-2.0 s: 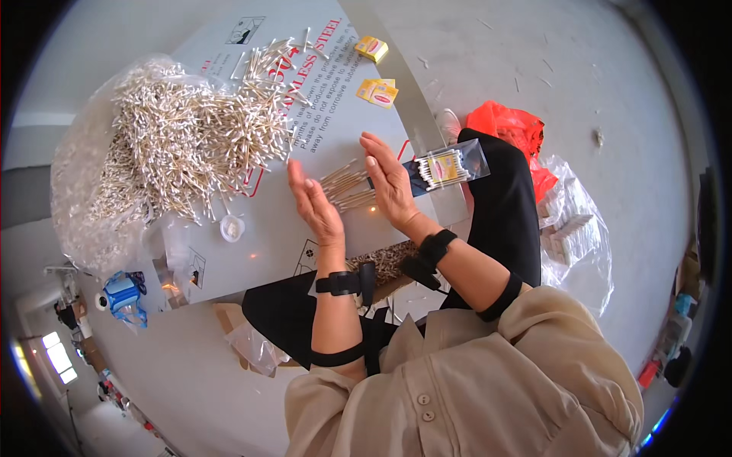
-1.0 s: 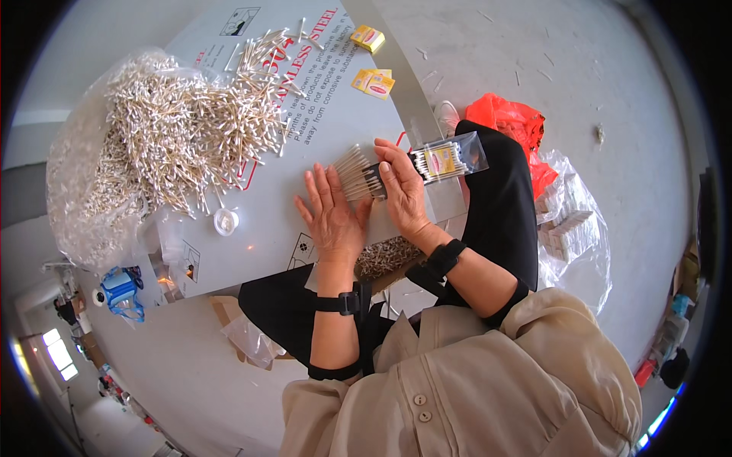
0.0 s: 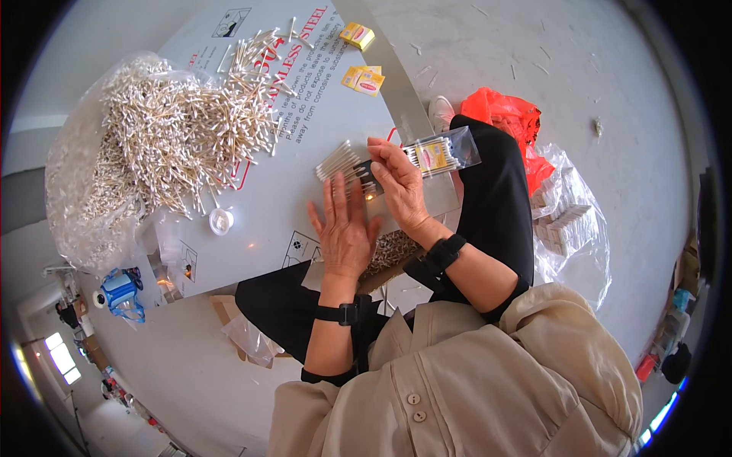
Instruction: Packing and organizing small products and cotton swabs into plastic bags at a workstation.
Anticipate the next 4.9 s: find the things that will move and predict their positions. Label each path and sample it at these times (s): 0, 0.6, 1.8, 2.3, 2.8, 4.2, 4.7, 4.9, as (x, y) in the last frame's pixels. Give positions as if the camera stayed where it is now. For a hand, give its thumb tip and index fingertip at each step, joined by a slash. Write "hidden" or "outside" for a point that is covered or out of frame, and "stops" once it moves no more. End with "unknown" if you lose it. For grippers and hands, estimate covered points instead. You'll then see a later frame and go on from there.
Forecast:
left hand: (373, 219)/(354, 181) (371, 211)/(332, 180) (330, 181)/(312, 160) (330, 188)/(329, 186) (328, 186)/(328, 185) (319, 163)/(306, 150) (309, 160)/(305, 161) (287, 133)/(276, 145)
right hand: (373, 163)/(369, 151) (377, 194)/(381, 189) (372, 154)/(368, 145) (364, 180)/(361, 174) (373, 164)/(371, 160) stops

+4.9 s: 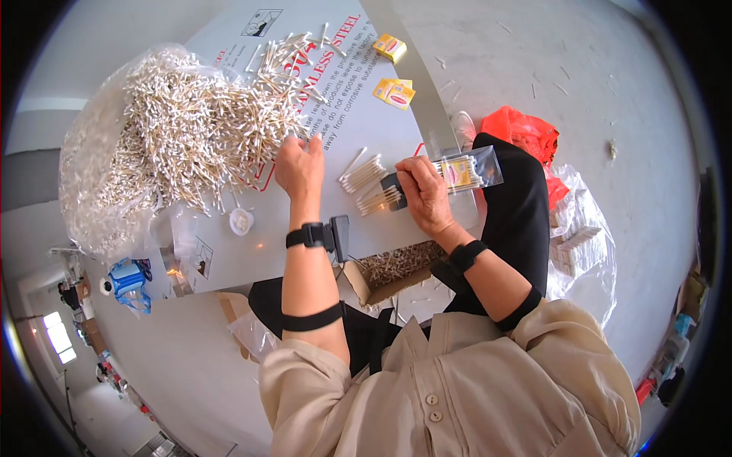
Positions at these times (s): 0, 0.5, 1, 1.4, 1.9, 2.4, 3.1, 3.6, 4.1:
left hand: (315, 138)/(303, 149) (335, 168)/(333, 166) (344, 164)/(341, 158) (330, 161)/(324, 151) (331, 177)/(322, 167) (341, 193)/(341, 188) (303, 187)/(309, 187) (327, 190)/(321, 174) (359, 177)/(358, 162)
right hand: (402, 174)/(401, 168) (400, 174)/(400, 169) (400, 174)/(400, 169) (344, 267)/(343, 244) (343, 302)/(339, 273) (341, 297)/(347, 270) (341, 302)/(337, 275) (341, 298)/(338, 274) (408, 167)/(402, 154)

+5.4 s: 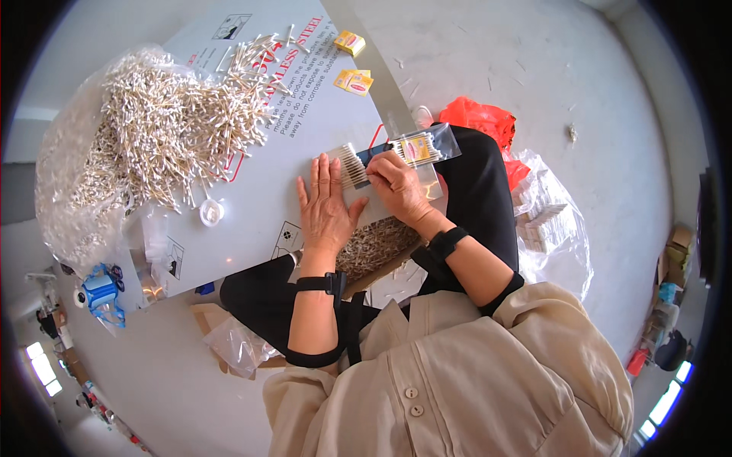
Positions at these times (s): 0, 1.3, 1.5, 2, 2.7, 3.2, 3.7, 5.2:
row of cotton swabs: (349, 168) (348, 168) (349, 168) (349, 168) (349, 168) (350, 170) (353, 175) (381, 161)
right hand: (371, 176)/(370, 171) (369, 173)/(365, 166) (367, 172)/(364, 162) (366, 170)/(363, 162) (362, 163)/(360, 159) (357, 154)/(356, 153) (344, 135)/(346, 133) (408, 171)/(415, 130)

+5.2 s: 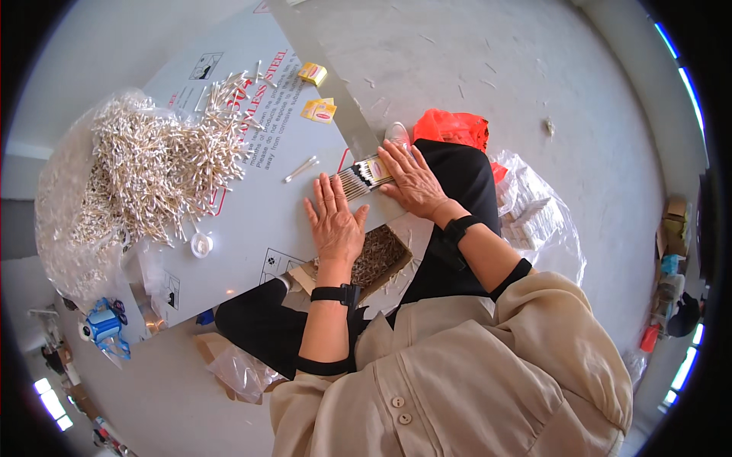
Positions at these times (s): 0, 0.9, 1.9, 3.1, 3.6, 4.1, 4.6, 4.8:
small bunch of cotton swabs: hidden hidden hidden (303, 204) (305, 220) (302, 215) (304, 214) (299, 217)
left hand: (364, 205)/(332, 176) (344, 171)/(322, 153) (309, 193)/(305, 174) (243, 190)/(240, 190) (246, 178)/(244, 180) (320, 270)/(318, 269) (261, 216)/(261, 217) (226, 186)/(222, 196)
right hand: (379, 189)/(381, 149) (391, 151)/(388, 140) (420, 142)/(409, 141) (319, 198)/(315, 194) (318, 215)/(316, 211) stops

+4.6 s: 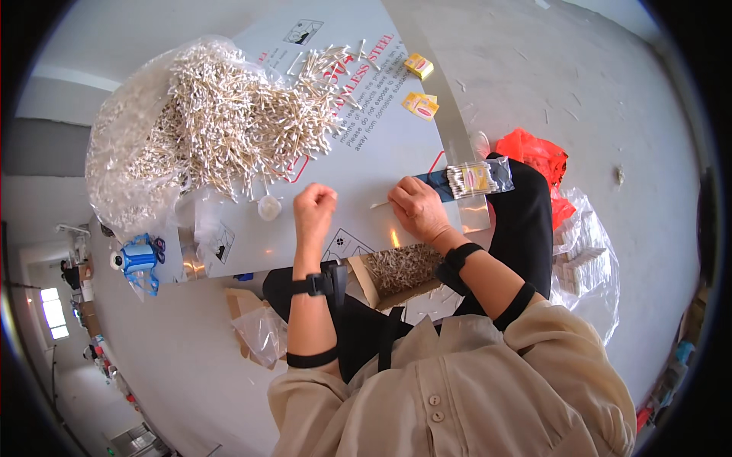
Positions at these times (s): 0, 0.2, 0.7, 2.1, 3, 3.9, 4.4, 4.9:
left hand: (336, 195)/(336, 196) (306, 156)/(298, 165) (307, 157)/(300, 159) (356, 180)/(353, 177) (340, 177)/(331, 175) (344, 182)/(340, 174) (367, 240)/(363, 239) (336, 167)/(331, 167)

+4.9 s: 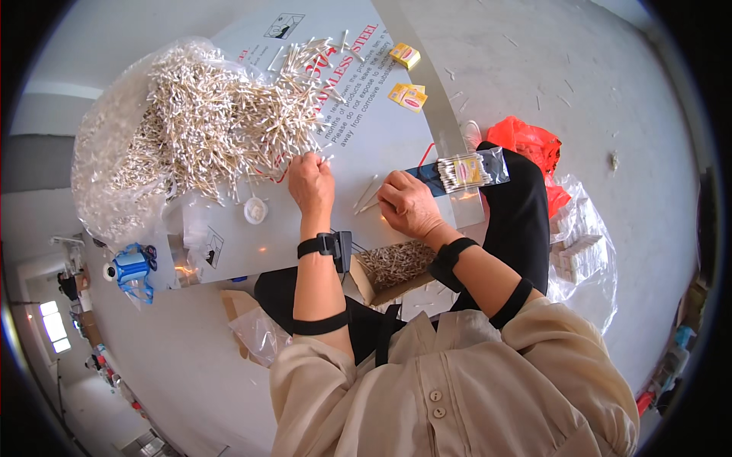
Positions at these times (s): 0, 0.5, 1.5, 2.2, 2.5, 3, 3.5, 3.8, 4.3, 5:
small bunch of cotton swabs: (367, 198) (369, 197) (366, 199) (366, 198) (366, 197) (375, 190) (383, 185) (382, 188) (386, 200) (397, 193)
left hand: (324, 164)/(318, 163) (330, 197)/(333, 196) (338, 167)/(333, 168) (344, 164)/(336, 163) (354, 186)/(349, 183) (338, 193)/(326, 178) (375, 190)/(363, 175) (368, 186)/(367, 182) (371, 185)/(370, 183) (380, 187)/(380, 180)
right hand: (387, 202)/(389, 200) (389, 202)/(390, 199) (384, 201)/(387, 200) (384, 201)/(386, 200) (385, 203)/(387, 201) (401, 183)/(398, 156) (406, 175)/(404, 155) (396, 187)/(390, 177) (403, 189)/(404, 187) (419, 172)/(416, 161)

